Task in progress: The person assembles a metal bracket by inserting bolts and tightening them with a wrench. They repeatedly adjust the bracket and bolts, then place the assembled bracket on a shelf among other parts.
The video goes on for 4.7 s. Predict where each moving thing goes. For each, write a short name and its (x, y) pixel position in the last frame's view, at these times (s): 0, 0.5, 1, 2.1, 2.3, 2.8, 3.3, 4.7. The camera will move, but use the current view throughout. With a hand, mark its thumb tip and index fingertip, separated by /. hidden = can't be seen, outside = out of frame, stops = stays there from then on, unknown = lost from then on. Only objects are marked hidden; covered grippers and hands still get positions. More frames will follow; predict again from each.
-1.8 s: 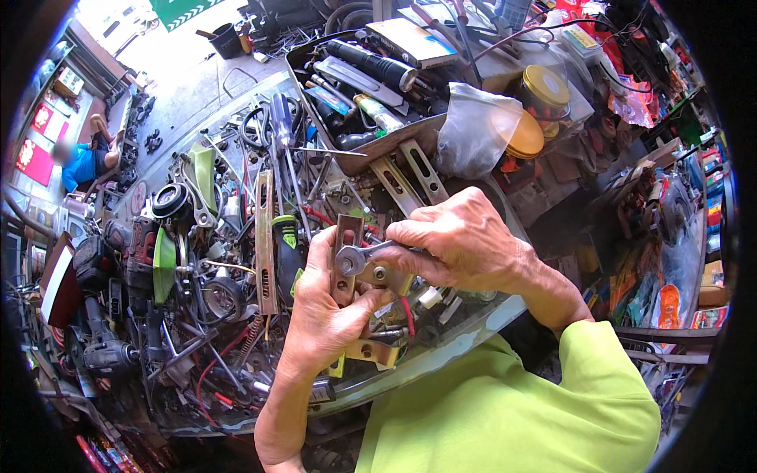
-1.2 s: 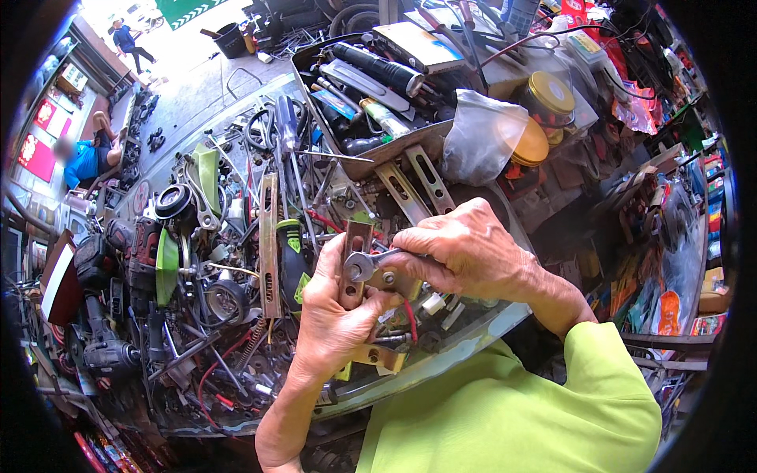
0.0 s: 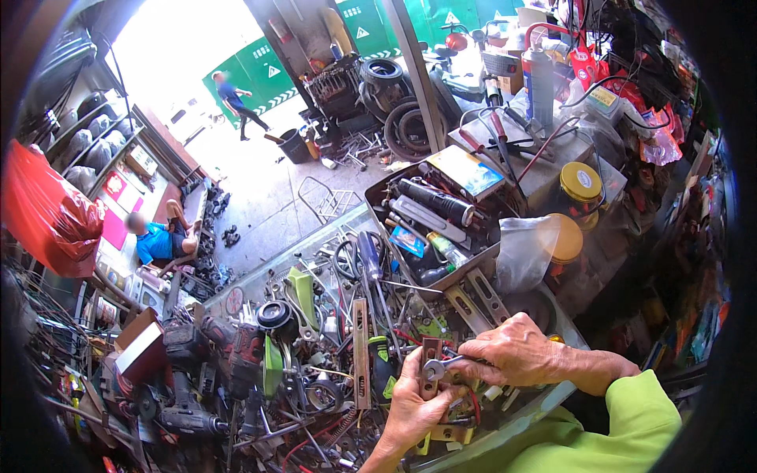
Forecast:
perforated metal bracket assembly with bolted tabs: (431, 388) (426, 393) (428, 398) (410, 320) (412, 327) (413, 328) (411, 328) (412, 319)
silver open-end wrench: (459, 361) (469, 338) (464, 317) (485, 307) (476, 321) (477, 326) (482, 318) (492, 317)
left hand: (463, 384)/(436, 347) (440, 386)/(424, 345) (449, 373)/(444, 339) (346, 335)/(373, 326) (346, 339)/(371, 335) (343, 341)/(370, 340) (339, 340)/(377, 334) (353, 340)/(385, 319)
right hand: (458, 375)/(469, 357) (466, 355)/(477, 328) (454, 343)/(446, 344) (449, 338)/(441, 320) (452, 348)/(437, 336) (455, 356)/(440, 346) (457, 347)/(445, 334) (463, 343)/(446, 318)

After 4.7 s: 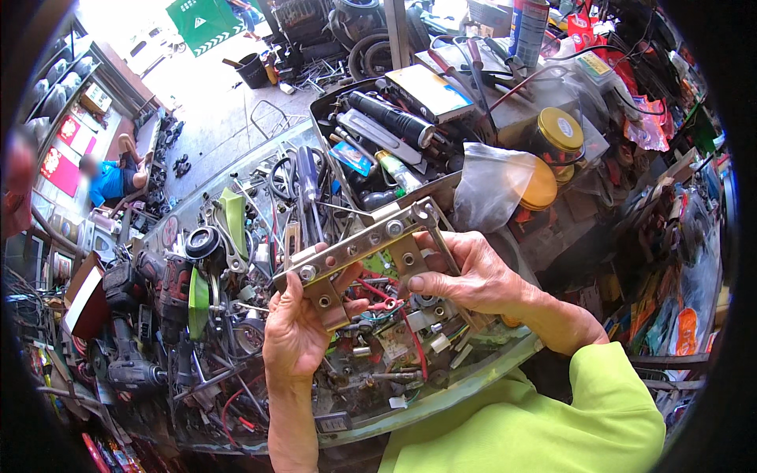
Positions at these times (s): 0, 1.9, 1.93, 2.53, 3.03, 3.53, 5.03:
perforated metal bracket assembly with bolted tabs: (352, 251) (347, 308) (349, 311) (361, 300) (364, 314) (389, 334) (394, 336)
silver open-end wrench: (448, 258) (491, 254) (492, 250) (491, 239) (485, 249) (467, 257) (468, 263)
left hand: (282, 273)/(322, 249) (324, 336)/(303, 296) (333, 338)/(313, 301) (304, 310)/(306, 258) (291, 285)/(316, 276) (325, 300)/(340, 290) (340, 293)/(345, 294)
right hand: (412, 285)/(394, 253) (454, 254)/(428, 263) (456, 248)/(429, 260) (442, 254)/(425, 250) (439, 268)/(424, 264) (422, 275)/(416, 275) (422, 266)/(415, 272)

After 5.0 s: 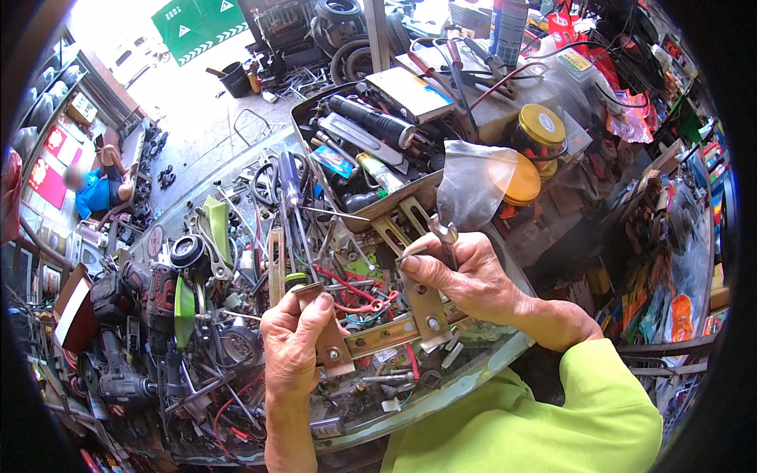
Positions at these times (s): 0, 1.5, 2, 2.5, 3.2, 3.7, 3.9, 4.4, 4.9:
perforated metal bracket assembly with bolted tabs: (382, 338) (358, 310) (356, 304) (353, 277) (352, 322) (331, 278) (328, 269) (333, 269) (334, 270)
silver open-end wrench: (453, 260) (452, 242) (449, 239) (456, 239) (449, 271) (449, 265) (437, 266) (428, 294) (417, 298)
left hand: (325, 296)/(330, 298) (265, 281)/(291, 286) (278, 294)/(291, 277) (291, 373)/(242, 252) (331, 377)/(310, 325) (244, 288)/(299, 291) (244, 290)/(300, 284) (249, 292)/(311, 283) (251, 294)/(308, 284)
right hand: (406, 265)/(399, 272) (422, 235)/(411, 259) (415, 239)/(407, 255) (431, 224)/(412, 232) (432, 212)/(410, 274) (435, 216)/(404, 258) (422, 234)/(404, 230) (406, 265)/(400, 261) (399, 271)/(392, 272)

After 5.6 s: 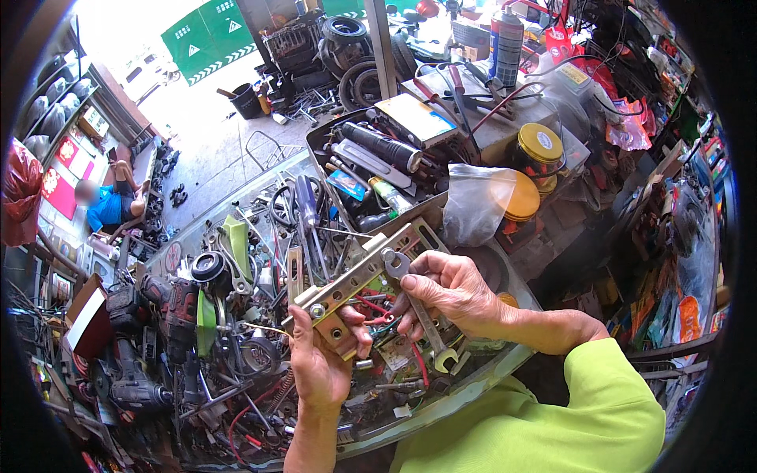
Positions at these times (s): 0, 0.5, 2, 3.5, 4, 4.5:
perforated metal bracket assembly with bolted tabs: (357, 280) (353, 286) (322, 372) (282, 361) (283, 362) (293, 370)
silver open-end wrench: (421, 312) (449, 297) (419, 348) (394, 333) (374, 349) (377, 354)
left hand: (283, 308)/(339, 293) (272, 308)/(328, 296) (382, 379)/(390, 335) (267, 349)/(318, 322) (270, 350)/(316, 325) (283, 345)/(335, 333)
right hand: (407, 278)/(401, 283) (423, 263)/(420, 274) (398, 393)/(368, 370) (400, 343)/(397, 318) (386, 361)/(381, 344) (392, 368)/(392, 352)

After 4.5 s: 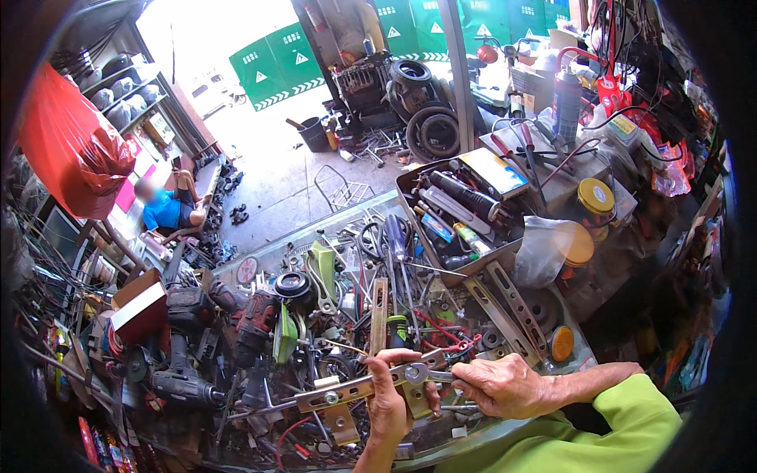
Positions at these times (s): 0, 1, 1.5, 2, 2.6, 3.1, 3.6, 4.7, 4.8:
perforated metal bracket assembly with bolted tabs: (369, 385) (395, 378) (359, 384) (357, 387) (367, 399) (386, 379) (389, 383) (393, 397) (390, 397)
silver open-end wrench: (447, 377) (441, 422) (450, 379) (440, 384) (437, 406) (467, 364) (498, 343) (453, 411) (453, 409)
left hand: (367, 360)/(411, 357) (419, 362)/(447, 364) (346, 360)/(397, 343) (340, 364)/(386, 347) (360, 376)/(395, 348) (396, 356)/(440, 366) (391, 356)/(437, 360) (410, 371)/(444, 357) (412, 371)/(445, 359)
right hand: (458, 391)/(461, 376) (420, 400)/(440, 387) (475, 380)/(478, 367) (457, 385)/(457, 395) (445, 416)/(454, 422) (477, 366)/(478, 361) (492, 362)/(504, 346) (459, 404)/(438, 381) (459, 406)/(441, 377)

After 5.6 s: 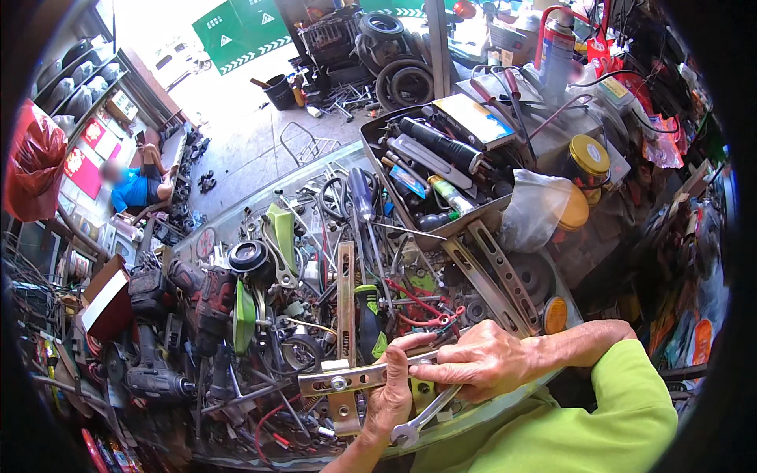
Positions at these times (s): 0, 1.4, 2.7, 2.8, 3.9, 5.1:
perforated metal bracket assembly with bolted tabs: (369, 377) (373, 379) (375, 377) (373, 378) (333, 378) (351, 353)
silver open-end wrench: (440, 402) (435, 385) (443, 384) (442, 387) (398, 358) (421, 329)
left hand: (390, 347)/(431, 338) (384, 350)/(428, 333) (413, 361)/(406, 328) (415, 361)/(407, 328) (377, 336)/(369, 313) (381, 304)/(379, 284)
right hand: (448, 392)/(415, 371) (438, 376)/(432, 359) (442, 369)/(435, 346) (439, 372)/(434, 349) (418, 354)/(405, 327) (419, 325)/(427, 303)

